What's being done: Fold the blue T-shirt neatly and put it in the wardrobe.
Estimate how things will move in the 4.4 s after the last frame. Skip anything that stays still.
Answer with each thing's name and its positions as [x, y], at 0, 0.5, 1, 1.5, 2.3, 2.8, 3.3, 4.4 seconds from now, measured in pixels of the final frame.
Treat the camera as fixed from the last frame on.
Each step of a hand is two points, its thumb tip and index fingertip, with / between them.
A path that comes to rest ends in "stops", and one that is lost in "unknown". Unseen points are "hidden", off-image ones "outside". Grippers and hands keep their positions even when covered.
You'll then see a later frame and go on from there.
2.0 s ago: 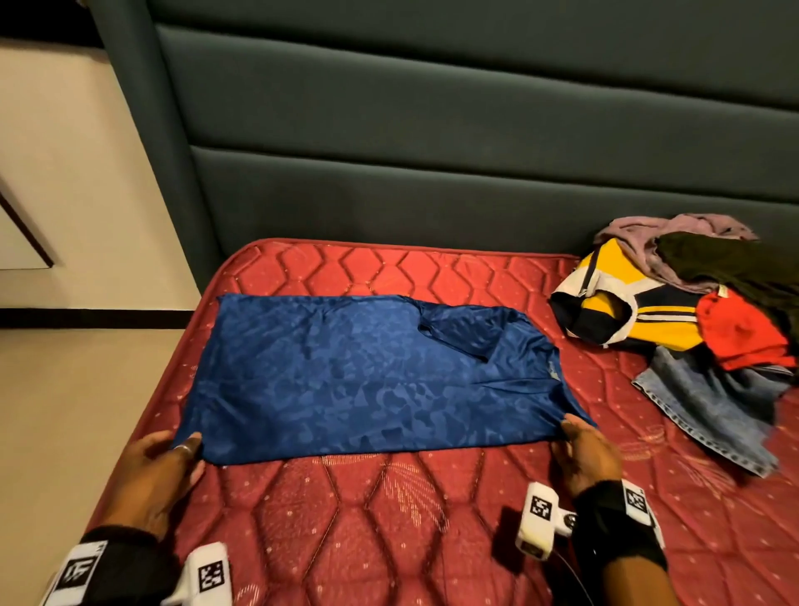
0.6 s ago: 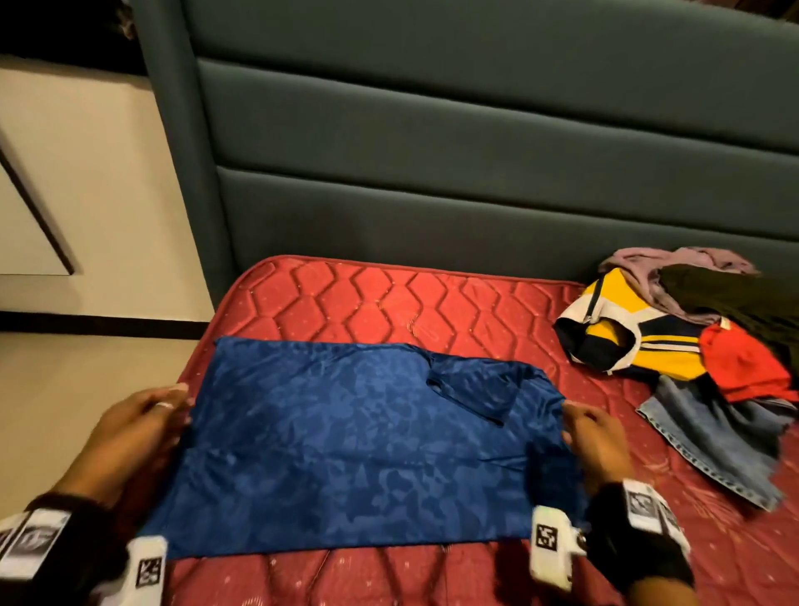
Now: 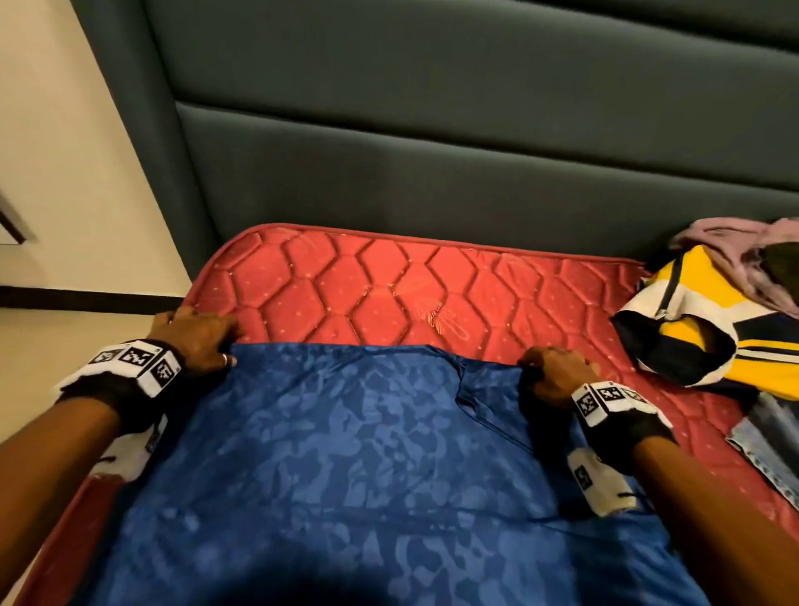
blue patterned T-shirt: [375, 481] [380, 514] [375, 543] [381, 538] [384, 536] [357, 547] [391, 544] [477, 535]
left hand: [236, 358]/[234, 332] [177, 378]/[171, 358] [152, 490]/[183, 440] [149, 501]/[166, 489] [358, 535]/[351, 464] [103, 497]/[71, 509] [160, 516]/[163, 495] [344, 522]/[325, 514]
right hand: [529, 384]/[521, 360] [577, 418]/[575, 400] [579, 483]/[577, 468] [562, 490]/[543, 473] [377, 520]/[401, 460] [366, 520]/[400, 459] [196, 578]/[257, 479] [481, 539]/[497, 510]

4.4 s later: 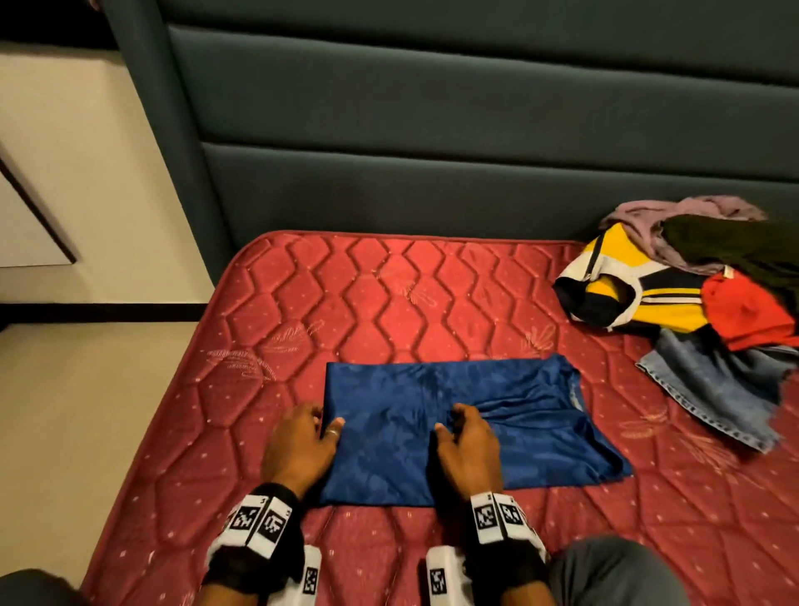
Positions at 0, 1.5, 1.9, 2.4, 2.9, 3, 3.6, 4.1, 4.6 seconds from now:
blue patterned T-shirt: [437, 425] [435, 425] [438, 426] [334, 435] [365, 425] [370, 429] [381, 440] [352, 453] [349, 463]
left hand: [343, 421]/[330, 420] [354, 404]/[327, 423] [363, 411]/[350, 415] [210, 407]/[214, 377] [454, 401]/[414, 378] [454, 405]/[413, 388] [340, 403]/[318, 407] [318, 505]/[313, 503] [301, 499]/[286, 520]
right hand: [439, 426]/[452, 411] [428, 418]/[431, 387] [435, 410]/[445, 388] [240, 434]/[269, 409] [496, 410]/[498, 400] [501, 422]/[505, 411] [426, 469]/[455, 491] [416, 426]/[423, 384] [415, 470]/[428, 470]

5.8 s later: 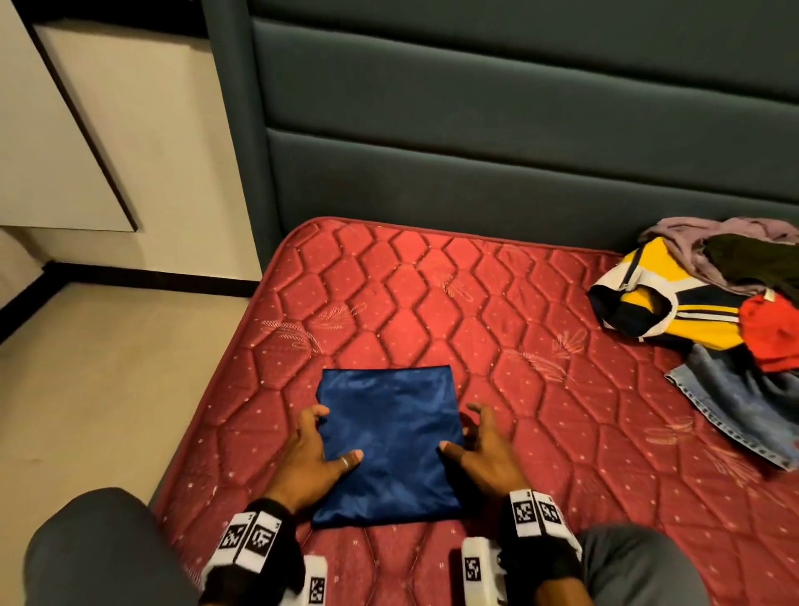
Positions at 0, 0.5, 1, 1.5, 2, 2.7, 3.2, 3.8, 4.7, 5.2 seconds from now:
blue patterned T-shirt: [390, 444] [392, 444] [390, 440] [310, 378] [208, 282] outside outside hidden hidden hidden
left hand: [364, 457]/[329, 412] [358, 456]/[351, 408] [343, 456]/[352, 398] [233, 400]/[240, 310] [156, 300]/[161, 251] outside outside unknown
right hand: [438, 446]/[459, 407] [443, 458]/[434, 406] [442, 452]/[431, 402] [381, 384]/[374, 314] [239, 265]/[249, 236] outside outside outside unknown

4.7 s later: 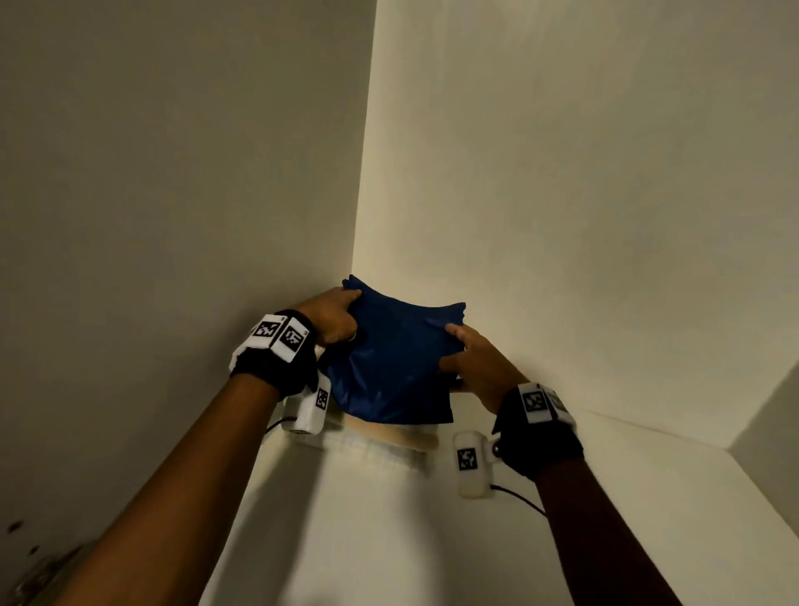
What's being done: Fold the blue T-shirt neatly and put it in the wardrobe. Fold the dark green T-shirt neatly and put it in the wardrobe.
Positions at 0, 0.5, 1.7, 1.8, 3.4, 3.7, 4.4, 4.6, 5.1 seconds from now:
blue patterned T-shirt: [395, 357] [397, 375] hidden hidden hidden hidden hidden hidden hidden
left hand: [349, 335]/[356, 292] [364, 370]/[361, 364] unknown
right hand: [438, 366]/[443, 328] [431, 402]/[443, 378] unknown

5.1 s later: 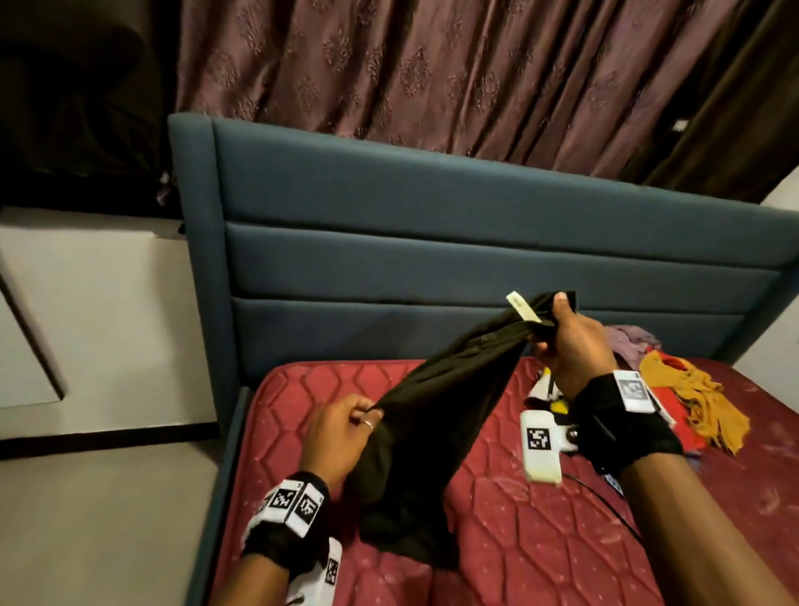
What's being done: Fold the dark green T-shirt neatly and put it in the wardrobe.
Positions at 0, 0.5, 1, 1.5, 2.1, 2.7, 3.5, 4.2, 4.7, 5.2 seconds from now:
dark green T-shirt: [424, 431] [425, 421] [298, 316] [294, 326] [406, 438] [400, 436] [402, 436] [404, 440] [436, 406] [429, 441]
left hand: [382, 413]/[377, 417] [341, 376]/[343, 371] [137, 247]/[153, 249] [418, 243]/[417, 249] [431, 482]/[434, 491] [292, 488]/[281, 504] [279, 503]/[275, 513] [270, 497]/[262, 493] [230, 402]/[237, 395] [199, 431]/[206, 428]
right hand: [557, 294]/[544, 310] [547, 331]/[534, 343] [385, 159]/[367, 178] [502, 180]/[480, 188] [528, 433]/[531, 452] [491, 485]/[500, 483] [527, 460]/[530, 483] [563, 491]/[565, 493] [608, 402]/[607, 407] [610, 426]/[614, 445]

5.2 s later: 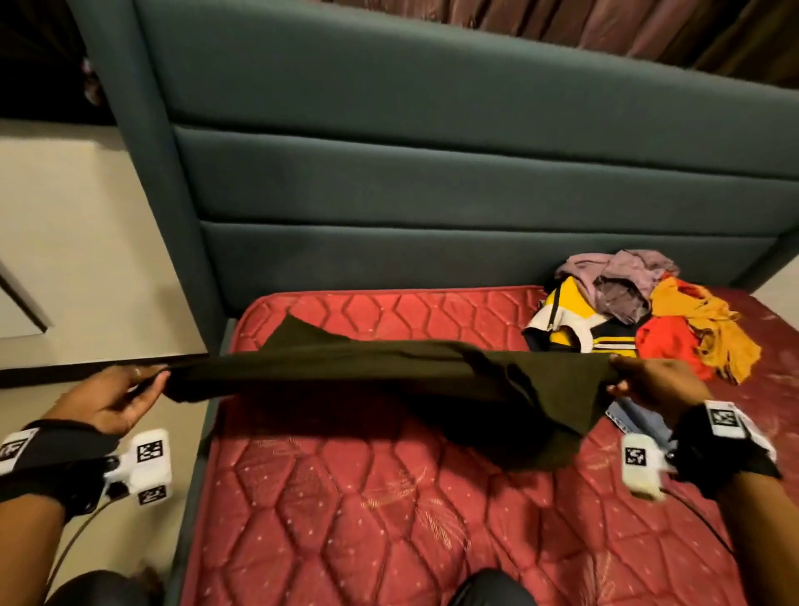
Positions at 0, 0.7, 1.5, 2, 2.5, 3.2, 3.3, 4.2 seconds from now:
dark green T-shirt: [406, 377] [417, 312] [378, 147] [387, 308] [392, 388] [398, 440] stops
left hand: [157, 367]/[163, 364] [119, 241]/[130, 237] [86, 49]/[93, 48] [198, 334]/[211, 331] [211, 487]/[211, 467] [200, 570]/[196, 563] [222, 547]/[207, 541] [491, 541]/[472, 549]
right hand: [612, 360]/[614, 380] [731, 217]/[713, 248] [679, 26]/[668, 67] [575, 318]/[576, 316] [578, 443]/[572, 437] [603, 536]/[593, 527] [603, 523]/[592, 519] [580, 536]/[584, 534]

